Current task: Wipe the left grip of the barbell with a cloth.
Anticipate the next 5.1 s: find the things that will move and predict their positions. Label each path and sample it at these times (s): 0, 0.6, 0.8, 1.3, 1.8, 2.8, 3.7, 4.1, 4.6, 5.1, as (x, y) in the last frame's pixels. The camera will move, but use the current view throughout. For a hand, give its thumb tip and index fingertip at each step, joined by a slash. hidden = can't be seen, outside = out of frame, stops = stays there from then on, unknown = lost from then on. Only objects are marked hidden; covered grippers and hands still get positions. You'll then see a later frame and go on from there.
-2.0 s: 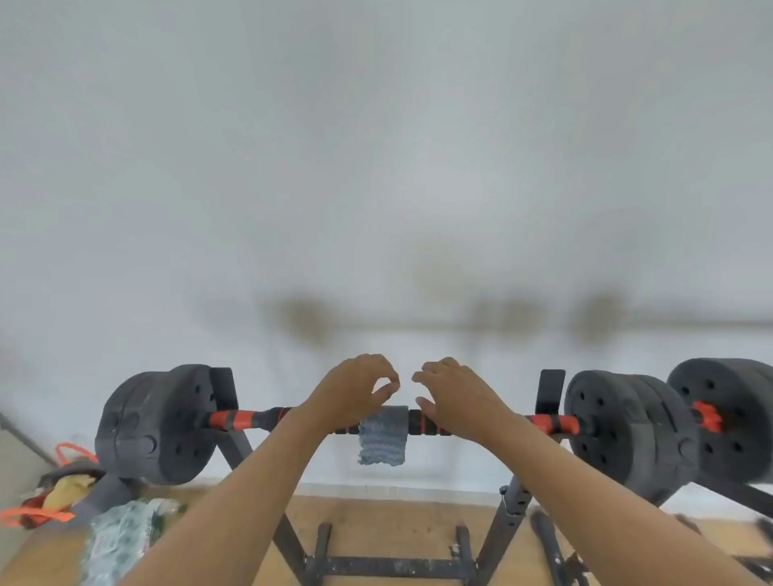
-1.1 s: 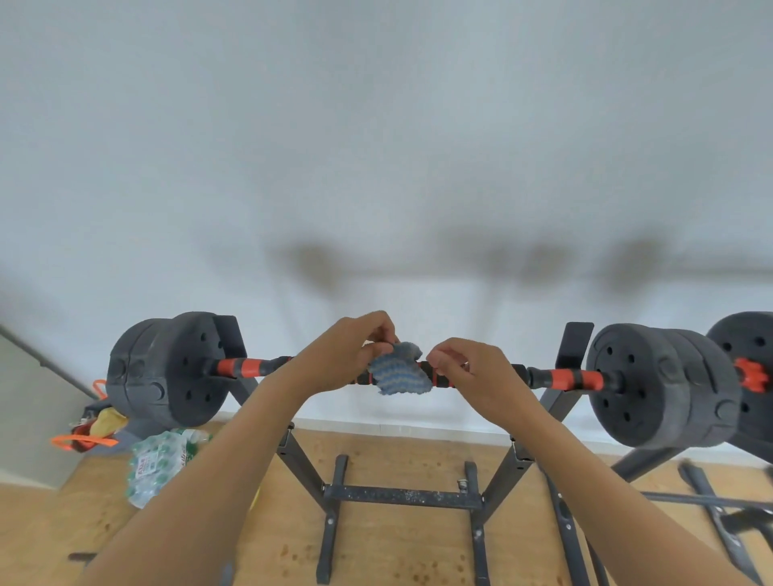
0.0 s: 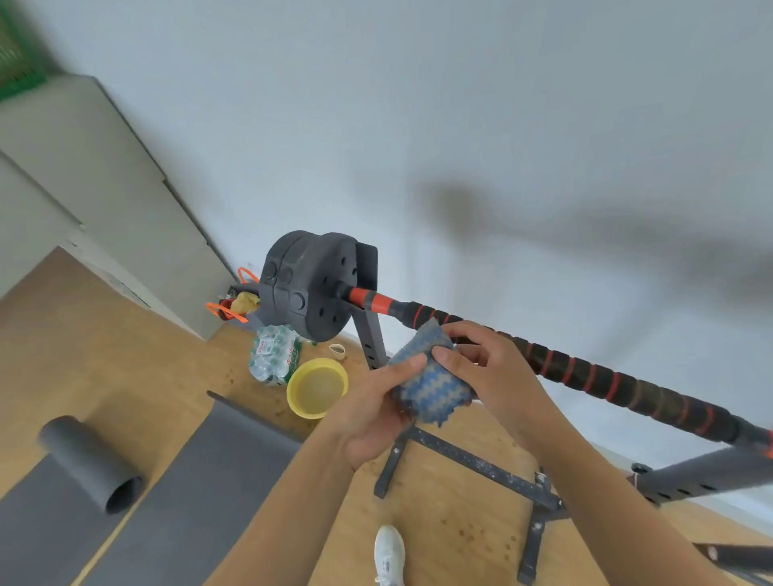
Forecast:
blue-gray zigzag cloth: (431, 375) (381, 280) (395, 296) (381, 289) (366, 278) (359, 275) (371, 275) (393, 287) (369, 278) (367, 275)
left hand: (424, 356)/(436, 352) (365, 287)/(374, 288) (381, 319)/(376, 302) (366, 296)/(384, 282) (356, 287)/(367, 270) (359, 297)/(370, 259) (361, 323)/(364, 294) (396, 321)/(404, 277) (390, 298)/(392, 267) (373, 306)/(368, 288)
right hand: (437, 342)/(434, 329) (428, 325)/(442, 295) (431, 332)/(447, 305) (439, 326)/(450, 318) (442, 312)/(456, 308) (466, 332)/(479, 321) (466, 344)/(482, 310) (479, 337)/(487, 323) (477, 333)/(482, 326) (477, 329)/(484, 325)

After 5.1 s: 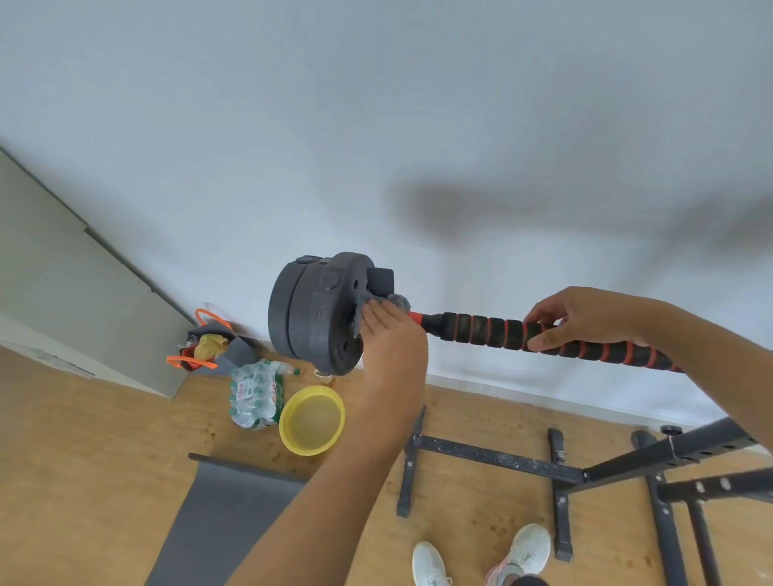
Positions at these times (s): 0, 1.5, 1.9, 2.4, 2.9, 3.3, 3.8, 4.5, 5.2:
blue-gray zigzag cloth: (384, 303) (410, 316) (359, 288) (386, 306) (408, 305) (389, 314) (400, 308) (507, 410) (534, 452)
left hand: (397, 336)/(385, 316) (408, 356)/(397, 313) (331, 305)/(345, 290) (378, 331)/(379, 316) (427, 348)/(437, 323) (381, 363)/(378, 325) (400, 362)/(383, 332) (484, 397)/(507, 404) (506, 438)/(517, 431)
right hand: (524, 339)/(525, 333) (524, 337)/(523, 336) (525, 366)/(527, 323) (524, 352)/(529, 332) (521, 347)/(524, 328) (523, 349)/(525, 328) (525, 350)/(525, 329) (564, 398)/(570, 422) (598, 421)/(598, 470)

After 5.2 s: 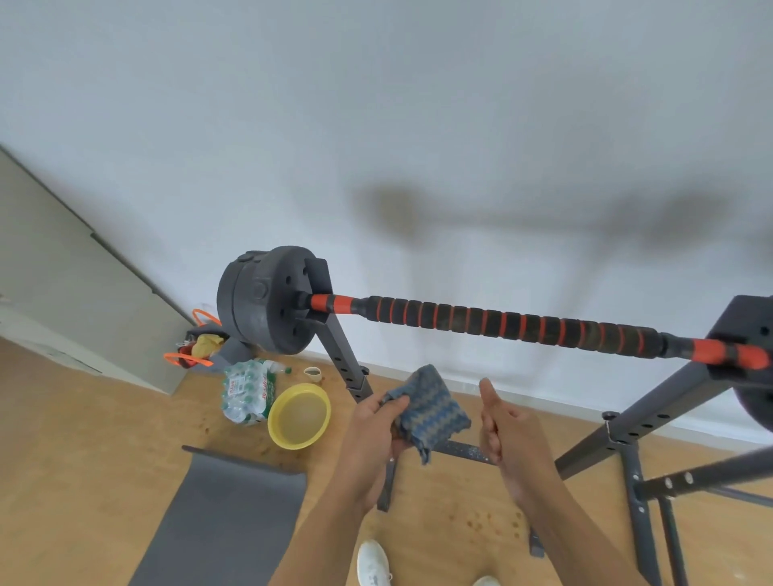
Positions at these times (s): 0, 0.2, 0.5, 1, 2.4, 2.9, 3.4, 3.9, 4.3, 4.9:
blue-gray zigzag cloth: (429, 411) (412, 399) (370, 368) (373, 368) (382, 292) (380, 298) (378, 298) (386, 287) (381, 294) (379, 296)
black and red barbell with gray plates: (505, 324) (505, 324) (505, 324) (505, 324) (509, 327) (504, 332) (513, 335) (516, 338) stops
left hand: (405, 398)/(417, 393) (387, 375)/(395, 376) (339, 347)/(346, 350) (358, 347)/(363, 347) (356, 306)/(363, 304) (363, 306)/(360, 314) (375, 321)/(366, 312) (371, 317)/(364, 311) (367, 314)/(360, 316) (367, 318)/(362, 321)
right hand: (482, 383)/(481, 426) (438, 374)/(425, 379) (372, 361)/(382, 357) (390, 349)/(375, 349) (384, 285)/(377, 286) (386, 301)/(378, 299) (386, 299)/(386, 299) (394, 292)/(395, 292) (387, 299)/(388, 296) (389, 304)/(388, 303)

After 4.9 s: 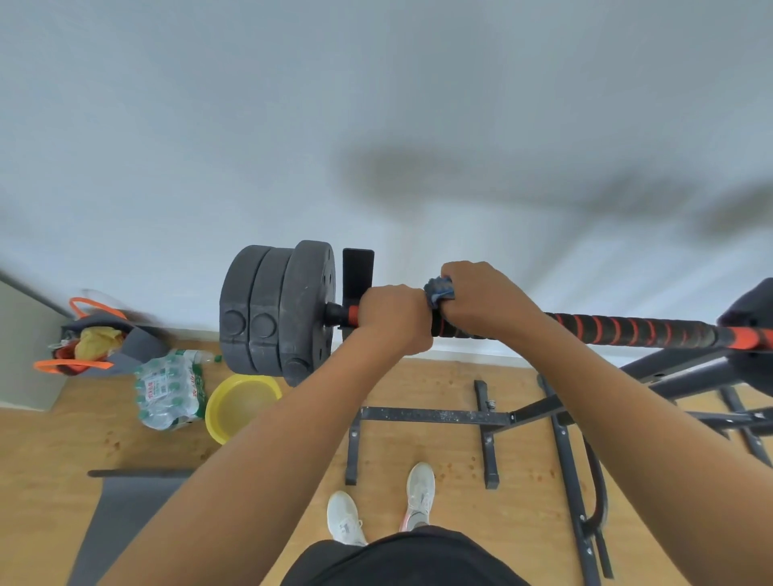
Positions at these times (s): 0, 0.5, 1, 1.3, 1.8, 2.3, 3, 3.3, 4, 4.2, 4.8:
blue-gray zigzag cloth: (440, 291) (442, 295) (438, 293) (435, 292) (446, 302) (442, 279) (458, 325) (438, 303) (440, 303) (462, 302) (468, 291)
black and red barbell with gray plates: (563, 327) (567, 327) (565, 327) (566, 327) (566, 326) (567, 327) (556, 320) (559, 317) stops
left hand: (415, 316)/(411, 320) (429, 336)/(414, 323) (432, 340)/(413, 322) (423, 321)/(413, 317) (444, 341)/(410, 326) (419, 313)/(411, 319) (431, 330)/(404, 321) (421, 318)/(407, 314) (422, 312)/(412, 314) (419, 308)/(411, 310) (437, 317)/(416, 310)
right hand: (452, 300)/(455, 300) (458, 303)/(462, 303) (456, 298)/(459, 299) (450, 294)/(450, 294) (456, 305)/(459, 307) (450, 289)/(450, 280) (472, 354)/(428, 323) (449, 296)/(443, 303) (448, 300)/(441, 303) (461, 335)/(438, 288) (461, 319)/(438, 303)

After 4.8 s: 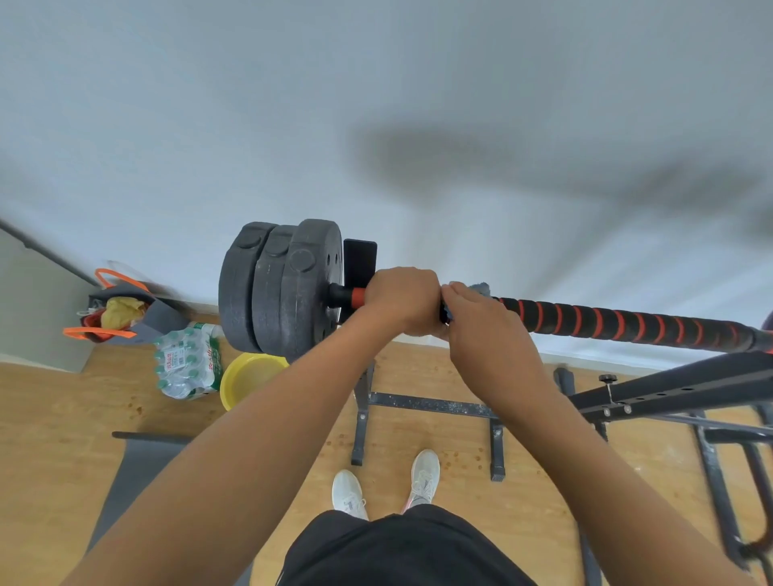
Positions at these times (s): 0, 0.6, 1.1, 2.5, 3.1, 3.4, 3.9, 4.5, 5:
blue-gray zigzag cloth: (476, 292) (474, 289) (469, 310) (454, 313) (451, 301) (453, 314) (452, 303) (455, 285) (450, 272)
black and red barbell with gray plates: (577, 320) (581, 318) (578, 321) (577, 318) (574, 320) (566, 318) stops
left hand: (443, 316)/(421, 308) (423, 293)/(425, 303) (429, 324)/(424, 301) (430, 328)/(421, 303) (434, 332)/(423, 308) (431, 335)/(417, 321) (430, 330)/(420, 319) (441, 338)/(428, 310) (427, 322)/(422, 305)
right hand: (466, 322)/(443, 303) (460, 316)/(441, 308) (478, 309)/(457, 276) (460, 318)/(445, 302) (472, 307)/(454, 303) (472, 322)/(454, 309) (449, 304)/(450, 297) (459, 288)/(461, 286) (461, 283)/(458, 277)

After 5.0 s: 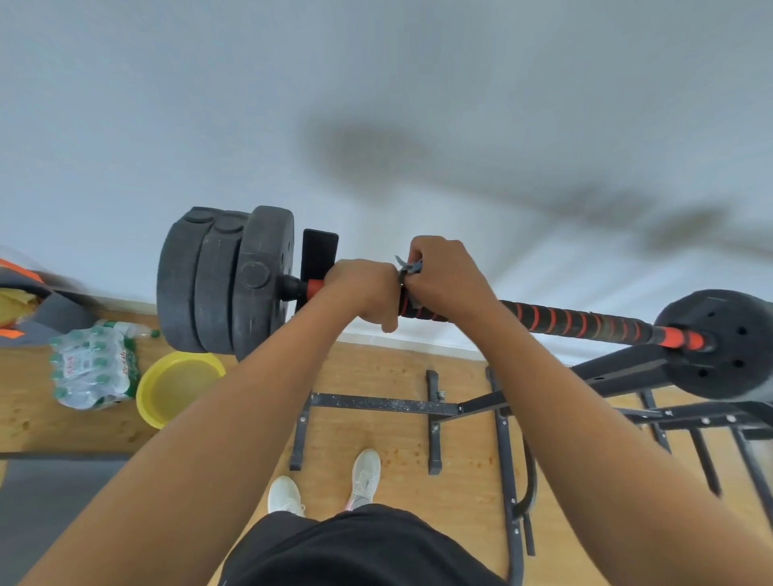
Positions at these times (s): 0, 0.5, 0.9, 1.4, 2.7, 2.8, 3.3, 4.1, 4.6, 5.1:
blue-gray zigzag cloth: (409, 268) (416, 284) (413, 307) (412, 292) (419, 284) (416, 280) (414, 300) (429, 282) (416, 292) (423, 275)
black and red barbell with gray plates: (507, 314) (514, 323) (514, 318) (519, 314) (521, 315) (519, 315) (524, 317) (523, 325) (524, 319) (532, 319)
left hand: (384, 318)/(380, 301) (385, 307)/(385, 305) (382, 312)/(381, 304) (378, 292)/(385, 302) (415, 320)/(384, 299) (396, 313)/(383, 302) (375, 303)/(375, 301) (376, 330)/(383, 314) (381, 298)/(390, 302) (405, 330)/(388, 305)
right hand: (419, 279)/(417, 274) (428, 280)/(428, 295) (437, 311)/(418, 311) (432, 293)/(430, 304) (436, 290)/(433, 303) (431, 281)/(438, 297) (408, 319)/(418, 306) (412, 294)/(426, 300) (443, 302)/(435, 310) (426, 275)/(445, 299)

